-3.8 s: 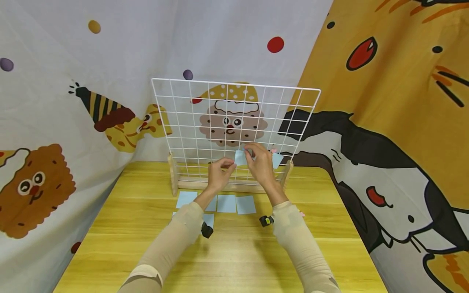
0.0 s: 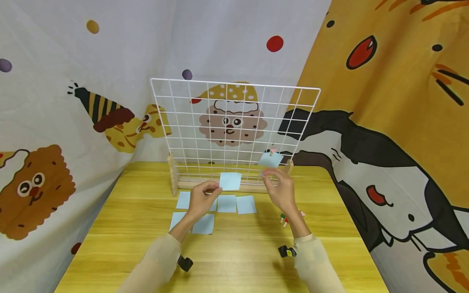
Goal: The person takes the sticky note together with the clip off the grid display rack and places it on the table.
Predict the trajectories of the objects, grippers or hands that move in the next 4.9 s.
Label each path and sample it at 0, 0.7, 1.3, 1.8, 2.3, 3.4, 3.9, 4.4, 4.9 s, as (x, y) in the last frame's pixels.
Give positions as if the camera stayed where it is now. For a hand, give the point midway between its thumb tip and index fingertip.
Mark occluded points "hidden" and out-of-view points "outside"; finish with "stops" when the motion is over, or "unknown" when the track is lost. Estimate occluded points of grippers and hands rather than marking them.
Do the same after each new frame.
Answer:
light blue sticky note: (230, 181) (226, 199) (227, 210) (227, 218) (225, 222) stops
small wooden clip with blue top: (262, 175) (270, 191) (278, 201) (281, 212) (284, 217) (292, 225) stops
left hand: (222, 189) (218, 206) (221, 217) (220, 226) (218, 232) stops
right hand: (264, 176) (272, 192) (280, 203) (285, 211) (289, 217) (298, 222) stops

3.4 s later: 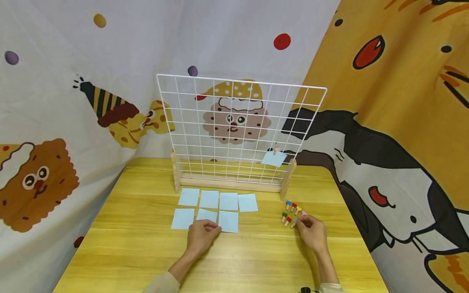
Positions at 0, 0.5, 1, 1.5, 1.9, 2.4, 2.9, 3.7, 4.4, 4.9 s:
left hand: (221, 231) (220, 231) (221, 230) (221, 230) (219, 228) (218, 220) (223, 211) (240, 201) (259, 193) (266, 183)
right hand: (299, 221) (299, 223) (298, 223) (299, 223) (300, 221) (302, 213) (302, 203) (296, 183) (299, 174) (298, 164)

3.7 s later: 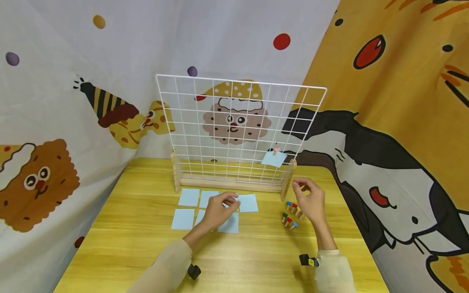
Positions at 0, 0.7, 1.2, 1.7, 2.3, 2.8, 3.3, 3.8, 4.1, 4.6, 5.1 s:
left hand: (240, 201) (259, 193) (266, 183) (264, 171) (264, 163) stops
right hand: (297, 183) (299, 174) (298, 164) (290, 158) (283, 153) (280, 153) stops

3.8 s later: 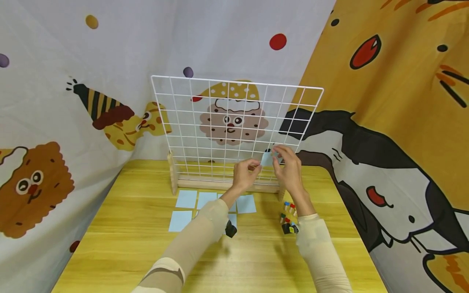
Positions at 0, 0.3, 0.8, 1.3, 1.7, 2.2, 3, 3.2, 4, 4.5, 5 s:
light blue sticky note: (268, 159) (268, 159) (269, 159) (269, 160) (269, 160) (268, 162) (260, 171) (258, 174) (250, 189) (247, 202) (247, 215)
small wooden clip with pink top: (273, 150) (274, 150) (274, 151) (274, 152) (274, 151) (274, 152) (280, 161) (280, 165) (286, 186) (290, 199) (293, 208)
left hand: (262, 165) (263, 165) (263, 165) (263, 165) (263, 165) (261, 167) (251, 177) (250, 180) (242, 194) (239, 208) (238, 222)
right hand: (275, 153) (275, 153) (276, 152) (276, 152) (277, 152) (277, 150) (281, 162) (282, 166) (288, 187) (292, 199) (296, 209)

